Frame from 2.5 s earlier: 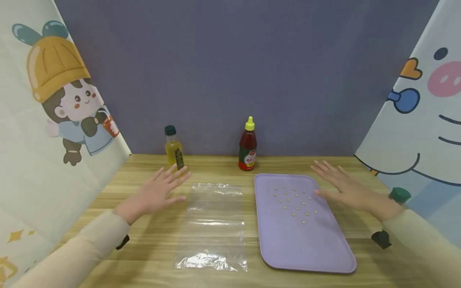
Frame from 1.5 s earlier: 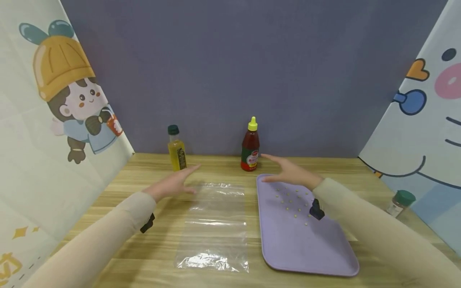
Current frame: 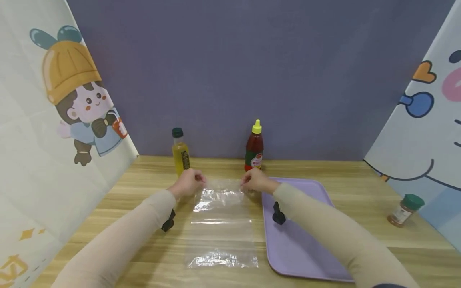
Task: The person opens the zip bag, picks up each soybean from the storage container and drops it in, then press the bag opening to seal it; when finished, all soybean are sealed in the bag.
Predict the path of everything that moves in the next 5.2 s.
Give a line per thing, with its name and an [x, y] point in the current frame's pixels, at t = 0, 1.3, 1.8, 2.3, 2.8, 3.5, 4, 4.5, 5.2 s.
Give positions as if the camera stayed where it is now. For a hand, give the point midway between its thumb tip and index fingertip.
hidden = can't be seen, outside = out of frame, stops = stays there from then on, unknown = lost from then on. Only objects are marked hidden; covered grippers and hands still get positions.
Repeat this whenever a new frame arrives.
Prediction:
right hand: [244, 189] [259, 190] [251, 189] [237, 183] [237, 186] stops

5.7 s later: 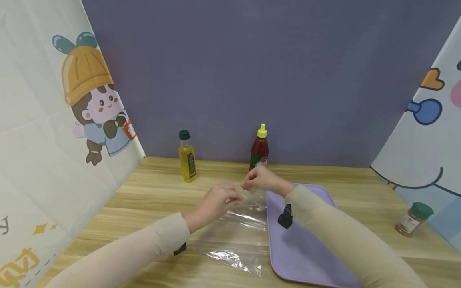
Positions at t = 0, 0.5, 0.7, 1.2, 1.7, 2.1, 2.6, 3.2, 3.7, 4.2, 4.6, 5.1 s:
left hand: [243, 204] [249, 215] [251, 219] [255, 227] [253, 214] [248, 208] [235, 193] [220, 198] [217, 199] [216, 198] [217, 197] [222, 198]
right hand: [245, 187] [242, 185] [241, 184] [242, 182] [240, 184] [245, 190] [256, 192] [257, 191] [259, 193] [259, 189] [258, 195] [258, 201]

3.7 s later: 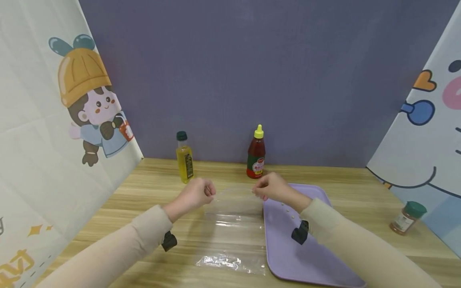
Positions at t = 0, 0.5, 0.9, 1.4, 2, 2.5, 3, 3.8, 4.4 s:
soybean: hidden hidden hidden hidden hidden hidden [294, 197] [292, 195] [268, 187]
left hand: [214, 200] [213, 198] [214, 197] [219, 198] [224, 203] stops
right hand: [256, 193] [255, 189] [255, 196] [255, 201] [255, 203] [277, 190] [294, 192] [294, 194] [271, 186]

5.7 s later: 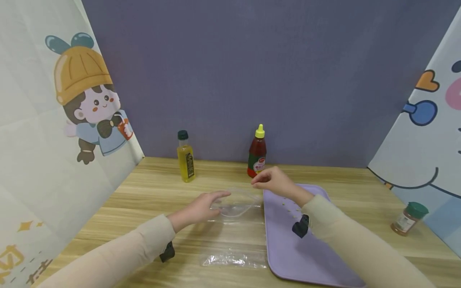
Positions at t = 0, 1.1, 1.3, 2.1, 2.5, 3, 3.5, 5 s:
soybean: [285, 198] [285, 198] [286, 198] [283, 189] [269, 187] [247, 189] hidden hidden
right hand: [255, 186] [288, 197] [288, 200] [287, 191] [273, 187] [250, 190] [246, 191] [287, 203]

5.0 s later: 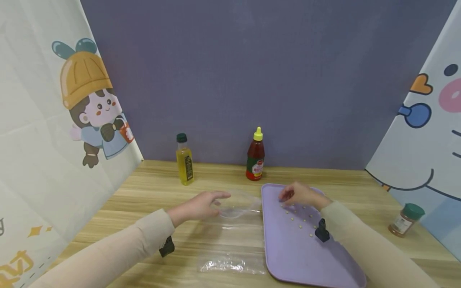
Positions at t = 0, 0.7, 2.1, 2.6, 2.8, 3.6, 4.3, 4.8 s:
soybean: hidden hidden hidden hidden hidden [302, 201] [297, 195] [281, 184]
right hand: [284, 205] [280, 200] [248, 193] [268, 190] [280, 190] [305, 202] [300, 196] [284, 184]

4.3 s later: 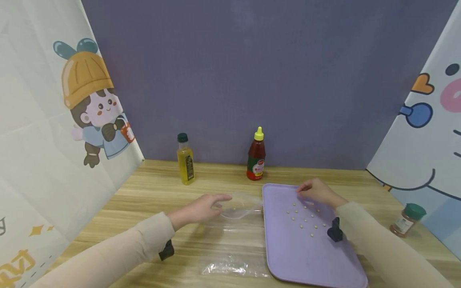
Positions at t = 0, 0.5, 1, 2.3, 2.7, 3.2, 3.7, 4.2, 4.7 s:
soybean: [297, 194] [282, 184] [259, 185] hidden hidden hidden hidden hidden hidden
soybean: [295, 205] [295, 205] [295, 205] [295, 205] [295, 205] [295, 205] [292, 202] [281, 187] [254, 192]
right hand: [301, 195] [285, 184] [262, 185] [280, 190] [292, 195] [295, 204] [295, 202] [284, 187] [257, 193]

